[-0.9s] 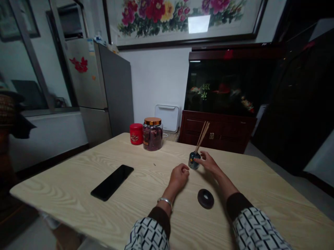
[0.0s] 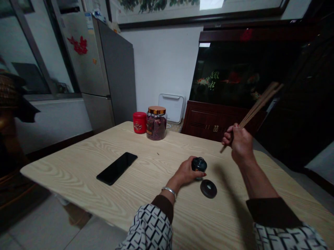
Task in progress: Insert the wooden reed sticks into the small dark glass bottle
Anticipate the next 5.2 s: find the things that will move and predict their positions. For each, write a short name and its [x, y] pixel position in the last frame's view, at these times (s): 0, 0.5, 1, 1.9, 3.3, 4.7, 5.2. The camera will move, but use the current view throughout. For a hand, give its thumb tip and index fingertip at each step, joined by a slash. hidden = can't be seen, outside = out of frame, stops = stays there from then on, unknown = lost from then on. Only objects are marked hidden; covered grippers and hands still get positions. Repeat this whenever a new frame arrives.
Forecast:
small dark glass bottle: [199, 167] [198, 168] [198, 168] [197, 168] [197, 168] [208, 179] [198, 166]
dark round lid: [209, 188] [209, 188] [214, 157] [200, 156] [201, 157] [211, 164] [200, 157]
bunch of wooden reed sticks: [252, 115] [227, 182] [230, 186] stops
left hand: [205, 176]/[199, 160] [205, 176]/[199, 161] [204, 175]/[199, 161] [203, 176]/[199, 161] [203, 175]/[200, 161] [191, 130]/[187, 156] [207, 175]/[202, 162]
right hand: [231, 127]/[225, 132] [223, 182]/[223, 181] [209, 162]/[211, 149] [193, 148]/[198, 144] [200, 161]/[196, 152] [273, 138]/[260, 172] [190, 154]/[201, 151]

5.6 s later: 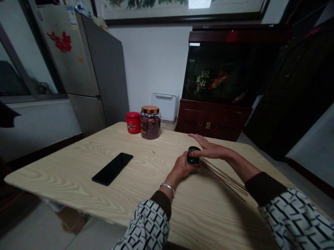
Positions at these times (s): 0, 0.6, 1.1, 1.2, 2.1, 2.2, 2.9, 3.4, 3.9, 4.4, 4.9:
dark round lid: [194, 151] [194, 148] [205, 177] [203, 180] [200, 187] stops
wooden reed stick: hidden hidden hidden hidden [221, 170] [221, 169] [221, 133] [204, 136] stops
wooden reed stick: hidden hidden hidden hidden hidden hidden hidden hidden [218, 168] [225, 146] [222, 135]
right hand: [190, 156]/[186, 139] [192, 155]/[189, 146] [204, 179]/[210, 171] [202, 183]/[208, 174] [222, 169]/[221, 173] [223, 168]/[222, 172] [213, 140]/[214, 141] [199, 148]/[199, 149] [211, 168]/[212, 170] [226, 143]/[226, 144] [220, 137]/[221, 136]

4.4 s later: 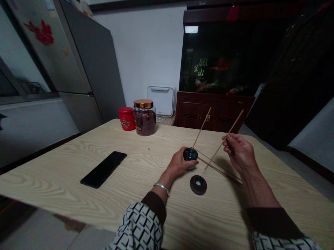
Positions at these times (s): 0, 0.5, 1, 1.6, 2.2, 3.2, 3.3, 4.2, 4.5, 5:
wooden reed stick: [224, 140] [220, 127] [196, 130] stops
wooden reed stick: hidden hidden hidden [222, 152] [231, 126] [208, 130] stops
wooden reed stick: hidden hidden hidden hidden hidden [219, 170] [219, 170] [230, 141] [236, 126] [205, 129]
right hand: [227, 136]/[227, 136] [219, 130]/[220, 128] [209, 146]/[209, 146] [221, 149]/[220, 152] [221, 130]/[223, 129] [216, 167]/[215, 168] [215, 167]/[214, 168] unknown

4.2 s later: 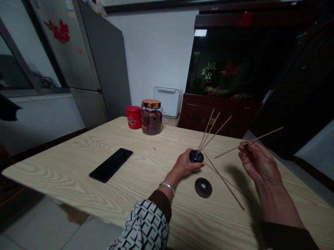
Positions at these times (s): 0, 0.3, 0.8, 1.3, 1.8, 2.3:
wooden reed stick: [239, 145] [246, 131] [213, 132] [209, 132] stops
wooden reed stick: [223, 181] [223, 181] [222, 180] [221, 179] [233, 153] [234, 132]

